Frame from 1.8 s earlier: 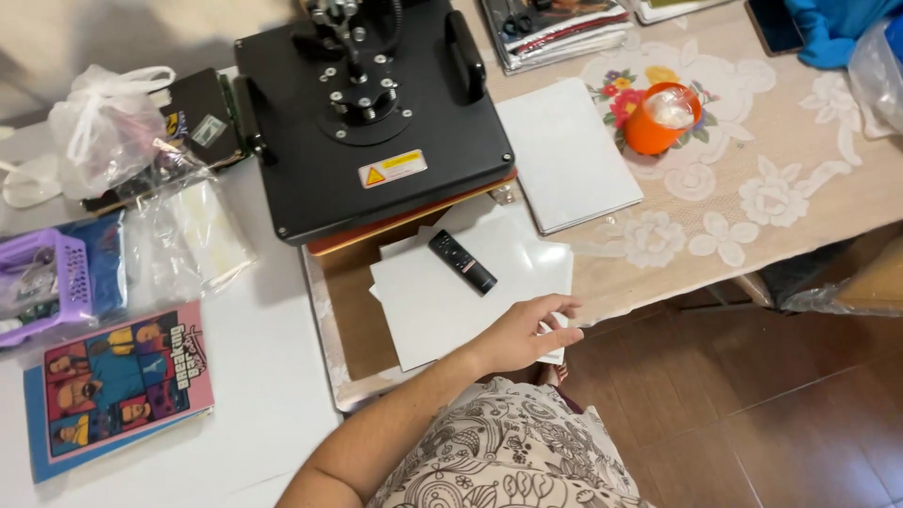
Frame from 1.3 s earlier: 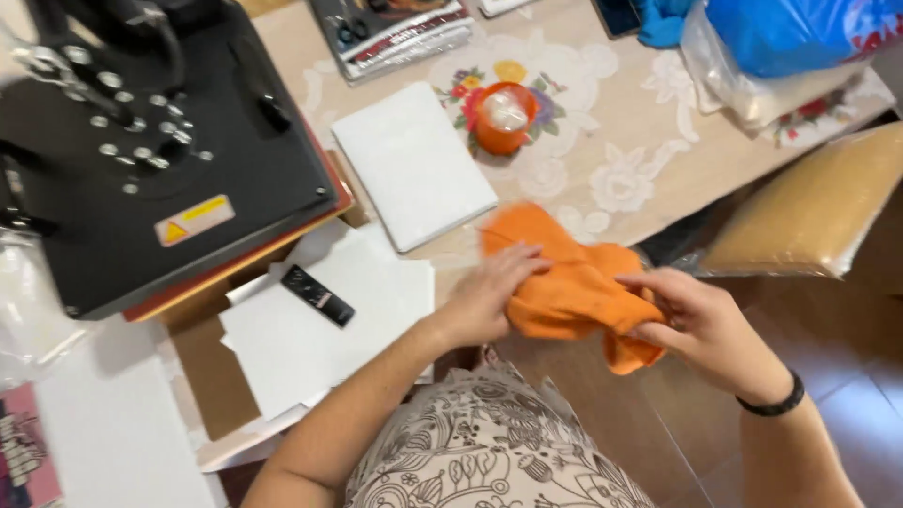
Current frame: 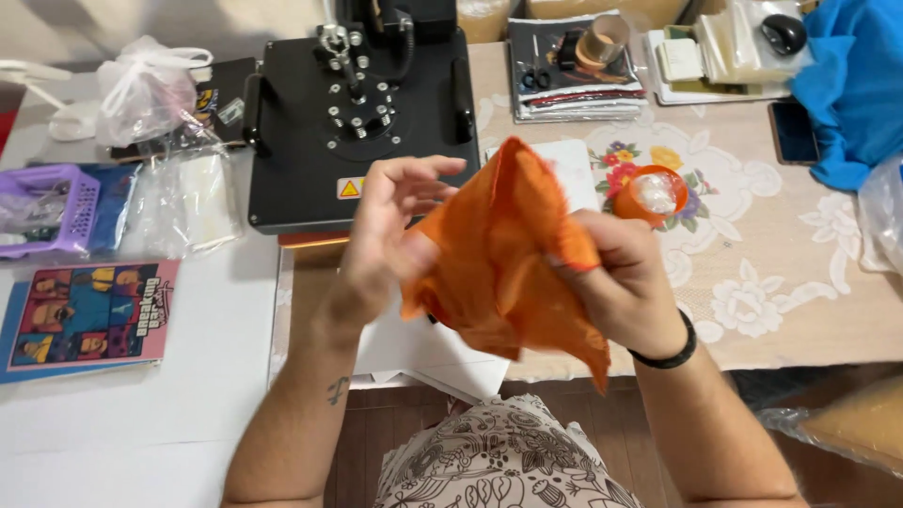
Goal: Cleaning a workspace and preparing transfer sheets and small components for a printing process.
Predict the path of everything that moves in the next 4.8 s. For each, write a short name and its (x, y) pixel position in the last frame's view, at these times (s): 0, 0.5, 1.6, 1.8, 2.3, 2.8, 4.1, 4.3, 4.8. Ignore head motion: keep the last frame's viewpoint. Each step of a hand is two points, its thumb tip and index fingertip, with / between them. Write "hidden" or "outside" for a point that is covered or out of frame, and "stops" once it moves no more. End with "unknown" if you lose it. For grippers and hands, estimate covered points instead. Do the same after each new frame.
orange cloth: (508, 257) (461, 297) (792, 272) (816, 337) (794, 169) (801, 202) outside outside hidden
left hand: (435, 244)/(431, 175) (380, 242)/(408, 246) (559, 291)/(636, 285) (626, 273)/(633, 259) (627, 121)/(613, 96) (492, 130)/(501, 83) (701, 279)/(708, 279) (674, 307)/(677, 305) (564, 351)/(566, 348)
right hand: (551, 255)/(556, 266) (594, 295)/(565, 269) outside outside outside outside outside outside (626, 291)/(615, 271)

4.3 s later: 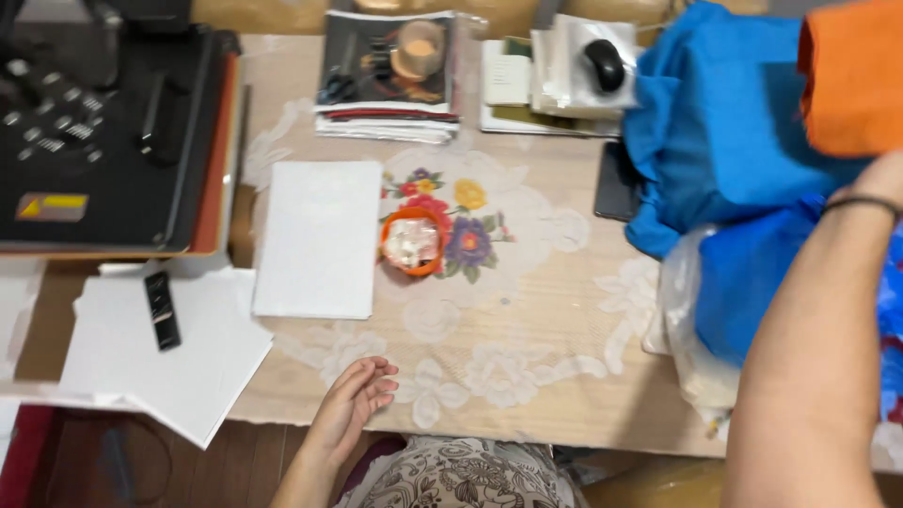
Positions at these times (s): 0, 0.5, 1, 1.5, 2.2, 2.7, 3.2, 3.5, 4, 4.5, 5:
black remote control: (162, 310) (162, 310) (152, 304) (152, 292) (525, 322) (610, 254) (604, 260) stops
orange plastic mug: (412, 243) (412, 243) (412, 243) (412, 243) (412, 243) (417, 237) (419, 233) (419, 232) (435, 226) stops
clear plastic bag of white strips: (412, 241) (412, 241) (412, 241) (412, 241) (412, 241) (412, 241) (418, 215) (457, 207) (428, 250) (414, 248) (397, 268)
left hand: (373, 367)/(384, 364) (253, 396)/(268, 391) (142, 367)/(157, 364) (132, 368)/(151, 367) (279, 320)/(284, 314) (405, 262)/(411, 226) (408, 216)/(403, 214) (392, 209)/(385, 179) (391, 216)/(414, 211) (344, 205)/(330, 209) (295, 222)/(321, 207)
right hand: (888, 140)/(885, 131) (357, 337)/(355, 312) (169, 322)/(186, 283) (166, 314)/(180, 274) (512, 332)/(542, 310) (598, 268)/(630, 248) (400, 242)/(424, 193) (459, 195)/(475, 180) (452, 222)/(438, 210) (466, 231)/(469, 223) (468, 241)/(464, 223)

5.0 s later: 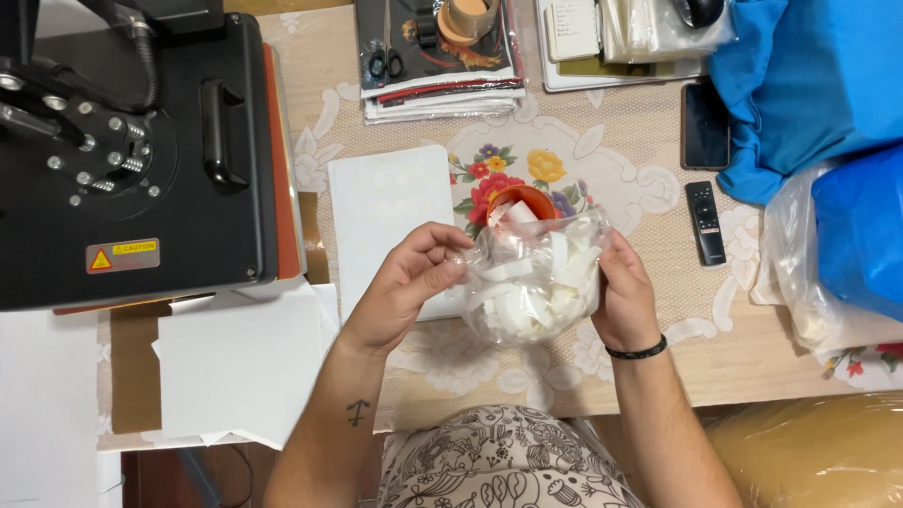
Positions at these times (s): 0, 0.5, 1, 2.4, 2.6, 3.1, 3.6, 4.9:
orange plastic mug: (519, 214) (519, 214) (519, 214) (519, 214) (516, 222) (652, 136) (670, 142) (670, 142)
clear plastic bag of white strips: (531, 279) (516, 313) (516, 333) (485, 359) (463, 357) (464, 350) (514, 285) (516, 289)
left hand: (453, 261)/(467, 236) (400, 329)/(401, 284) (481, 382)/(484, 350) (478, 374)/(483, 366) (457, 380)/(462, 373) (459, 362)/(463, 361) (514, 299)/(519, 295) (510, 314)/(519, 305)
right hand: (602, 238)/(586, 216) (604, 279)/(590, 254) (602, 279)/(588, 257) (548, 257)/(554, 248) (547, 226)/(546, 232) (664, 161)/(657, 164) (492, 333)/(518, 304) (509, 325)/(507, 311)

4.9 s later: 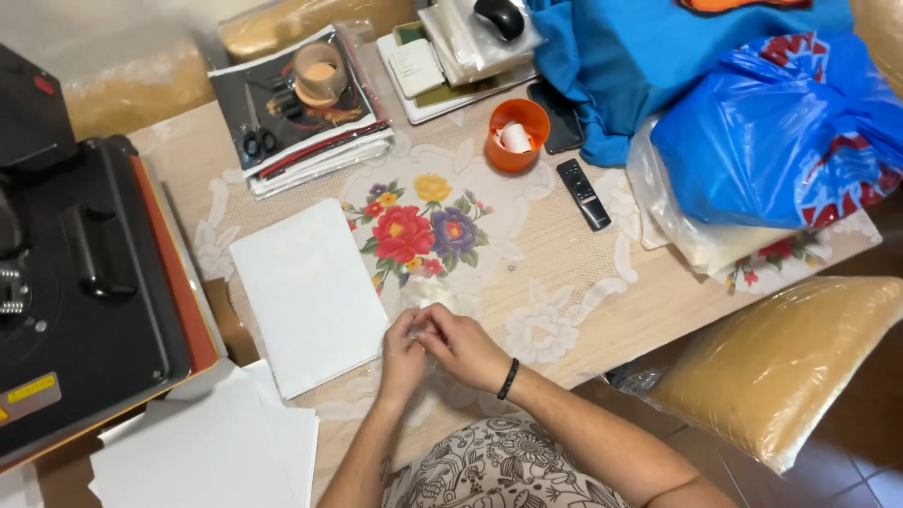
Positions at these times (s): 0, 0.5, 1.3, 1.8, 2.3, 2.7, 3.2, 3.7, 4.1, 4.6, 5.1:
clear plastic bag of white strips: (430, 303) (430, 297) (427, 302) (432, 302) (436, 306) (431, 326) (437, 322) (426, 299) (425, 305) stops
left hand: (430, 328)/(436, 317) (425, 326)/(433, 314) (427, 332)/(430, 316) (424, 328)/(429, 318) (425, 338)/(428, 324) (424, 335)/(428, 326) (425, 315)/(427, 310) (418, 312)/(418, 298) (419, 315)/(422, 309) (422, 305)/(421, 298) (410, 313)/(417, 311)
right hand: (420, 337)/(416, 325) (425, 338)/(424, 328) (427, 338)/(422, 324) (415, 351)/(417, 327) (427, 351)/(425, 343) (769, 372)/(829, 399) (707, 340)/(757, 344) (417, 335)/(424, 321) (426, 330)/(431, 333) (418, 341)/(423, 343) (418, 344)/(422, 350)

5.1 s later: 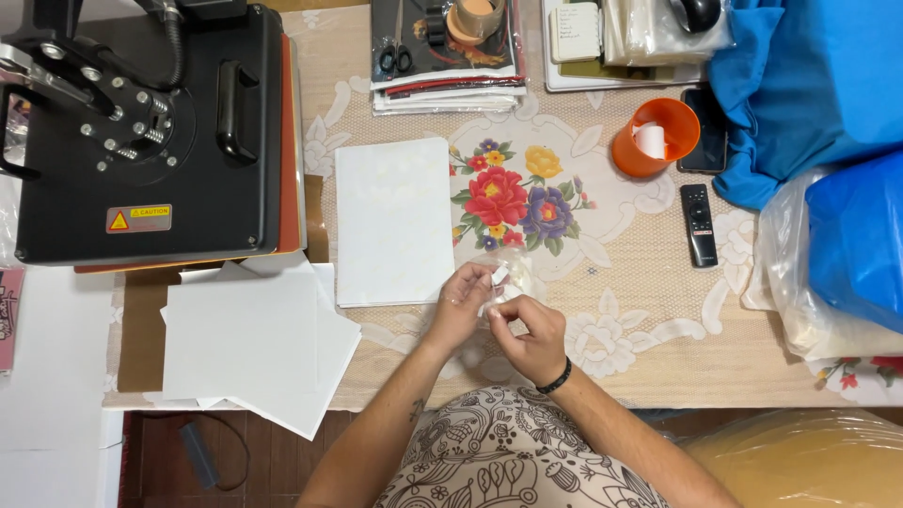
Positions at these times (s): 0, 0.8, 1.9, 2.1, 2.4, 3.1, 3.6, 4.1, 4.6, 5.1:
clear plastic bag of white strips: (508, 281) (471, 275) (477, 273) (470, 261) (483, 263) (497, 298) (497, 315) (504, 311) (482, 292) (482, 293)
left hand: (490, 277)/(496, 277) (490, 295)/(496, 276) (252, 268)/(246, 163) (415, 342)/(391, 234) (429, 308)/(429, 225) (469, 348)/(451, 270) (479, 363)/(474, 297) (477, 348)/(483, 297) (435, 314)/(446, 282) (423, 304)/(453, 270)
right hand: (492, 309)/(493, 317) (517, 267)/(520, 271) (521, 318)/(487, 204) (580, 227)/(503, 247) (525, 294)/(517, 256) (531, 326)/(507, 275) (530, 311)/(510, 302) (510, 288)/(499, 282) (528, 292)/(501, 249) (522, 340)/(486, 314)

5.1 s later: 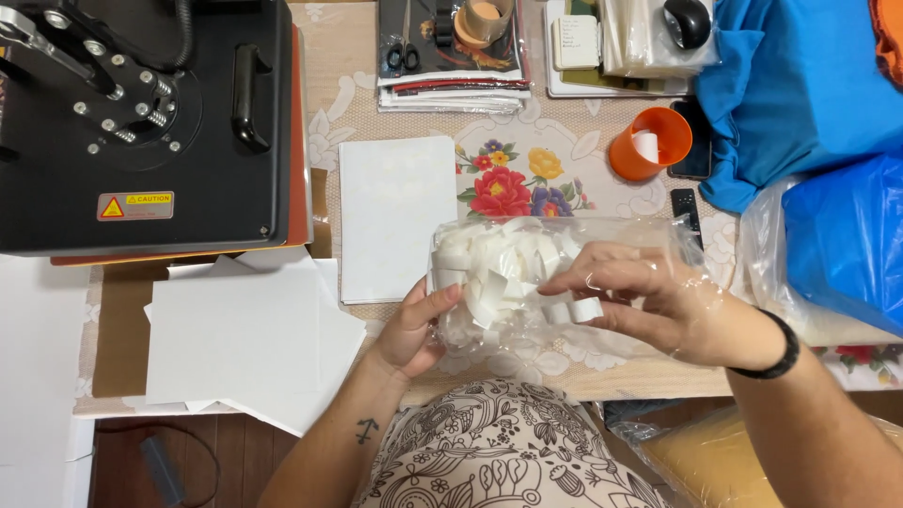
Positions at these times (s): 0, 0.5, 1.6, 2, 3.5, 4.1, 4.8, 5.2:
clear plastic bag of white strips: (529, 278) (527, 275) (555, 257) (558, 257) (553, 274) (551, 271) (545, 268) (541, 267)
left hand: (463, 291)/(485, 259) (469, 284)/(481, 253) (539, 250)/(531, 231) (531, 256)/(520, 248) (525, 263)/(520, 266) (522, 259)/(517, 256) (511, 262)/(510, 264) (512, 252)/(516, 253)
right hand: (587, 318)/(546, 294) (583, 309)/(542, 292) (544, 241)/(526, 235) (534, 255)/(527, 247) (533, 267)/(531, 264) (531, 258)/(524, 253) (528, 261)/(525, 261) (534, 257)/(530, 249)

